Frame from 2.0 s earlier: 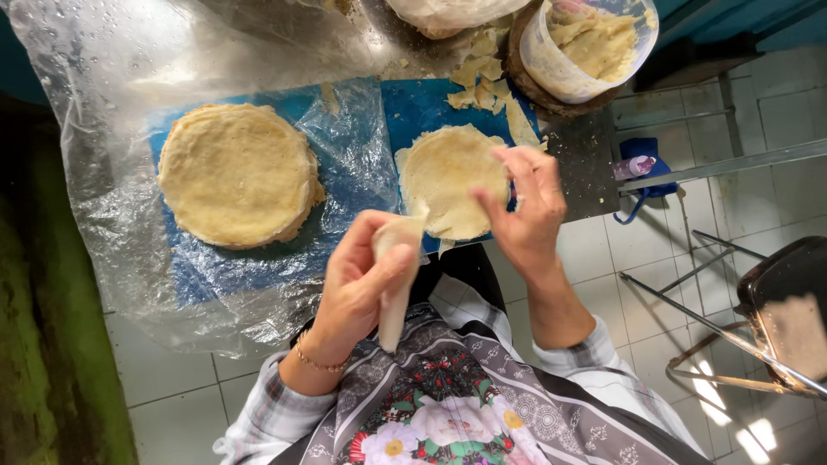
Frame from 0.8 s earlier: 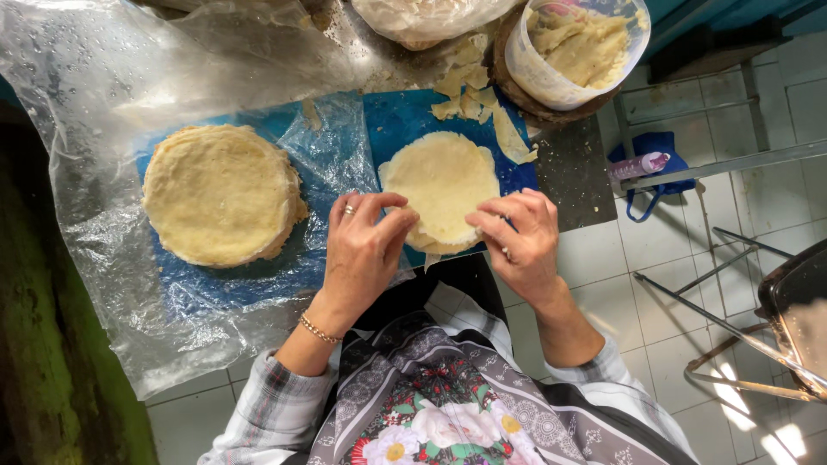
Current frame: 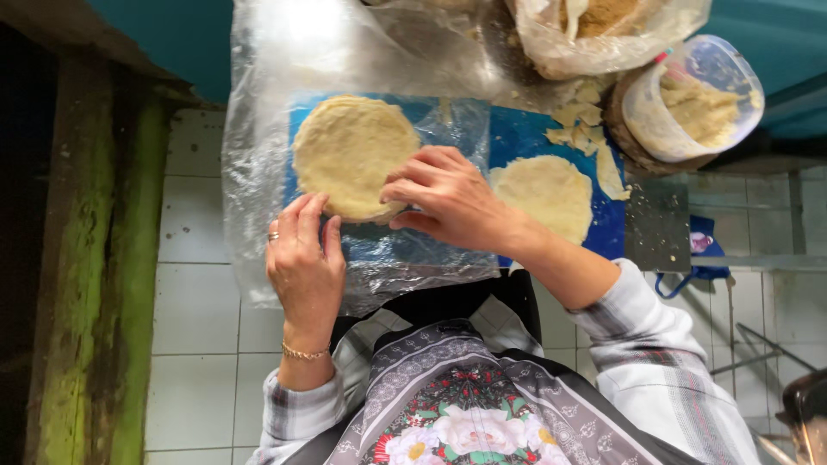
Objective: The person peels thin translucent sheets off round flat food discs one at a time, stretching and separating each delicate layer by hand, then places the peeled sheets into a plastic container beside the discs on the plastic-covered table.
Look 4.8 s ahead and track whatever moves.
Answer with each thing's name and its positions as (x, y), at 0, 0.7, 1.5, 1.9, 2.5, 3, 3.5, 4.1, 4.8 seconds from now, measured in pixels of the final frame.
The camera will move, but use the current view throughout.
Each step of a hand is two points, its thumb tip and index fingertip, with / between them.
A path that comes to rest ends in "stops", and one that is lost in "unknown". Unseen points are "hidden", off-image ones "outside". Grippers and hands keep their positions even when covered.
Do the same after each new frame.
thin round pastry sheet: hidden hidden hidden hidden hidden (437, 216) (474, 229) (490, 219) (610, 192)
thin round pastry sheet: (355, 155) (329, 149) (364, 61) (385, 121) (424, 191) (431, 206) (448, 221) (393, 226) (320, 180)
left hand: (336, 219)/(327, 197) (318, 200)/(310, 182) (324, 185)/(317, 157) (377, 206)/(375, 170) (411, 233)/(407, 200) (436, 252)/(431, 225) (447, 240)/(447, 227) (357, 237)/(356, 215) (307, 185)/(302, 165)
right hand: (396, 225)/(390, 198) (347, 169)/(353, 159) (374, 29)/(380, 35) (414, 167)/(408, 140) (432, 249)/(435, 230) (453, 229)/(446, 225) (485, 221)/(486, 214) (545, 196)/(534, 195) (638, 176)/(634, 173)

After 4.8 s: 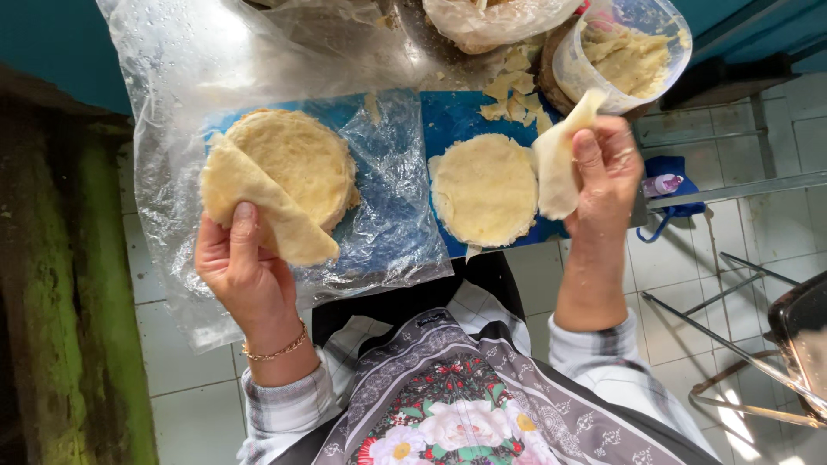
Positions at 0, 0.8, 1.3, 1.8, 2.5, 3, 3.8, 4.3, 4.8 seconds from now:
thin round pastry sheet: (561, 158) (486, 176) (512, 192) (430, 247) (461, 244) (449, 234) (516, 281) (492, 181) (486, 187)
thin round pastry sheet: (262, 200) (343, 238) (313, 171) stops
left hand: (245, 209)/(236, 189) (326, 238)/(319, 216) (352, 237)/(308, 209) (356, 217)/(433, 202) (429, 260)/(434, 233) (454, 265)/(425, 198) (489, 262)/(491, 231) (459, 204)/(473, 196) (415, 238)/(419, 215)
right hand: (585, 137)/(582, 134) (499, 205)/(502, 196) (529, 172)/(525, 160) (479, 212)/(485, 183) (509, 202)/(516, 186) (487, 246)/(495, 218) (528, 227)/(512, 228) (512, 214)/(506, 205) (519, 238)/(503, 220)

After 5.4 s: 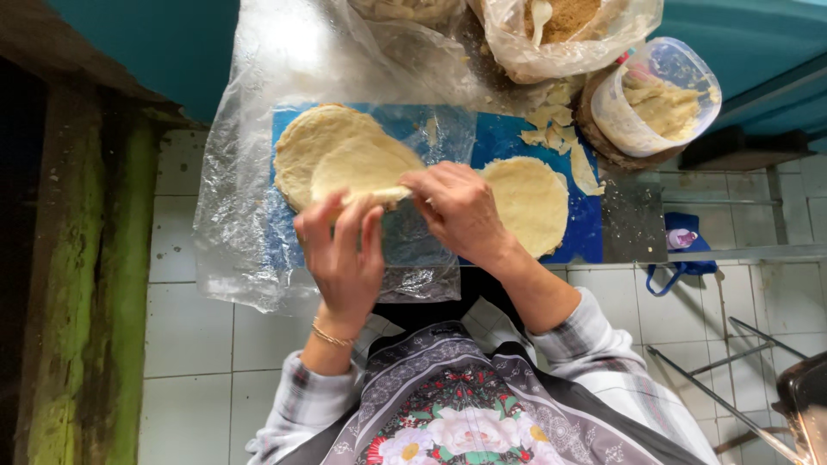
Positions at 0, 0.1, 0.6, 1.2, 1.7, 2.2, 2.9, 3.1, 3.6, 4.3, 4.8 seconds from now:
thin round pastry sheet: hidden hidden hidden hidden hidden (468, 252) (508, 247) (499, 262) (521, 251) (525, 192) (528, 199)
thin round pastry sheet: hidden hidden hidden hidden hidden hidden hidden hidden (436, 260) (364, 242) (427, 244)
thin round pastry sheet: (366, 173) (378, 170) (440, 235) (447, 239) (450, 229) (454, 249) (475, 252) (460, 271) hidden hidden hidden
left hand: (385, 216)/(377, 202) (403, 228)/(383, 210) (430, 251)/(436, 247) (440, 265)/(442, 256) (450, 268)/(447, 246) (454, 266)/(448, 260) (452, 265)/(444, 233) (469, 245)/(466, 234) (404, 235)/(401, 237) (343, 229)/(340, 228) (428, 225)/(427, 212)
right hand: (411, 192)/(403, 175) (419, 196)/(416, 180) (454, 255)/(462, 237) (451, 275)/(466, 253) (457, 279)/(470, 254) (484, 266)/(487, 260) (505, 251)/(503, 239) (516, 256)/(500, 240) (545, 242)/(534, 210) (509, 234)/(502, 217) (492, 256)/(504, 230)

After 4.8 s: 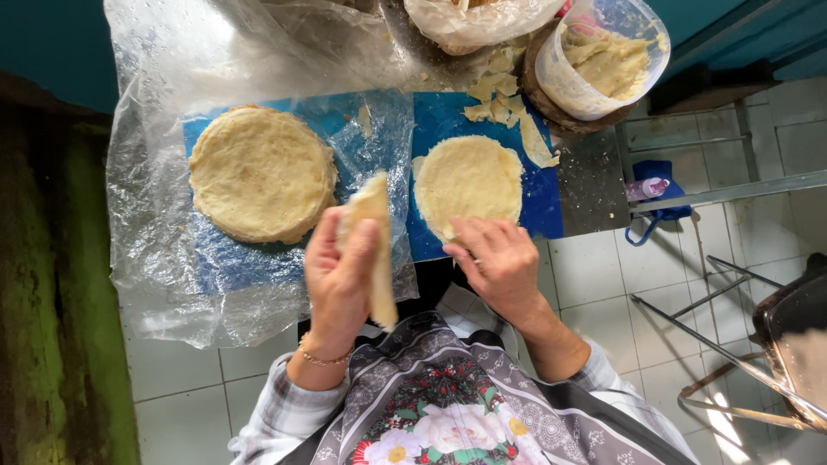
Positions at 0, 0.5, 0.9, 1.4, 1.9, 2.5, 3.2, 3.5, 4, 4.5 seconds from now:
thin round pastry sheet: (371, 248) (434, 261) (452, 238) (409, 214) (412, 206) (416, 216) (439, 220) (427, 259) (352, 254) (349, 300)
thin round pastry sheet: hidden hidden hidden hidden hidden hidden (468, 215) (462, 248) (506, 214) (303, 170)
left hand: (368, 227)/(366, 212) (408, 275)/(418, 241) (419, 287)/(424, 269) (403, 243)/(398, 240) (419, 257)/(409, 237) (419, 261)/(404, 236) (414, 250)/(406, 234) (421, 226)/(434, 210) (302, 235)/(300, 220) (353, 289)/(351, 275)
right hand: (448, 246)/(456, 218) (459, 230)/(446, 205) (481, 180)/(462, 162) (434, 255)/(444, 230) (434, 262)/(438, 244) (450, 246)/(454, 223) (493, 219)/(492, 197) (473, 245)/(465, 212) (561, 185)/(554, 171) (370, 237)/(332, 217)

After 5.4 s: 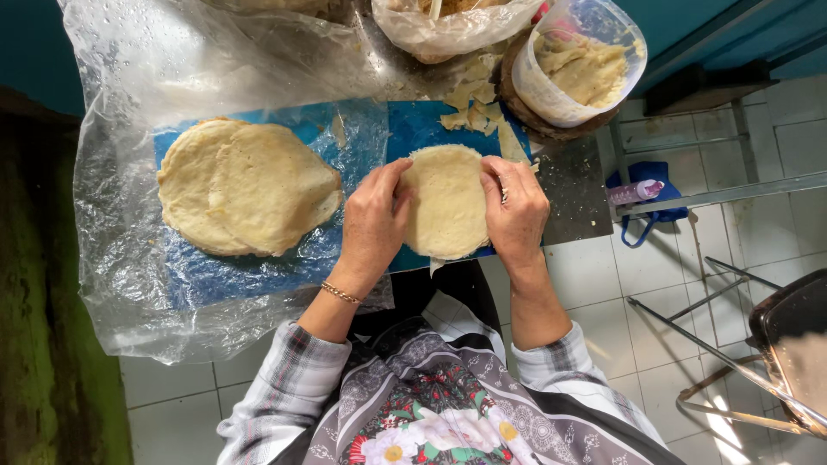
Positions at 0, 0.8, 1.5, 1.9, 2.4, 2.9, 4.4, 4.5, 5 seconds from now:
thin round pastry sheet: (274, 185) (271, 178) (371, 255) (440, 264) (454, 151) (447, 198) (443, 190) stops
thin round pastry sheet: (230, 185) (230, 185) (230, 185) (230, 185) (230, 185) (230, 185) (218, 176) (220, 175) (239, 153)
left hand: (409, 194)/(406, 161) (276, 229)/(262, 207) (316, 256)/(290, 205) (390, 262)/(390, 256) (412, 191)/(418, 184) (407, 237)/(413, 229) (251, 239)/(202, 226) (252, 241)/(209, 220) (252, 234)/(236, 219)
right hand: (482, 172)/(485, 160) (347, 240)/(339, 223) (387, 215)/(372, 205) (477, 236)/(470, 222) (507, 198)/(499, 187) (494, 241)/(475, 228) (259, 190)/(262, 183) (254, 192)/(257, 183) (251, 144)/(260, 138)

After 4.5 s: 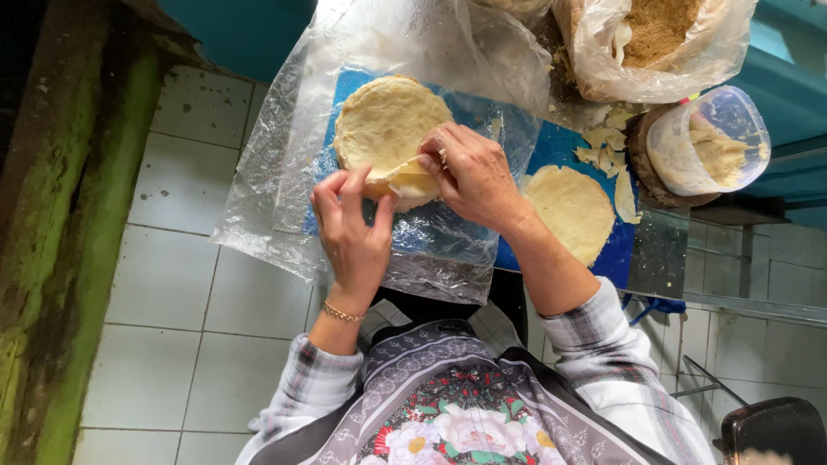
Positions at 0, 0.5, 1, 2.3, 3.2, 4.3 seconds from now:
thin round pastry sheet: (392, 134) (394, 121) (566, 68) (494, 210) (494, 218) (509, 258)
thin round pastry sheet: hidden hidden hidden hidden (496, 230) (526, 259)
left hand: (388, 200)/(372, 169) (390, 195)/(391, 176) (401, 197)/(403, 175) (478, 262)/(482, 232) (479, 257)/(471, 214) (510, 266)/(509, 254)
right hand: (420, 159)/(427, 152) (416, 117)/(421, 115) (598, 52)/(592, 54) (489, 259)/(499, 243) (503, 250)/(500, 246) (530, 249)/(534, 227)

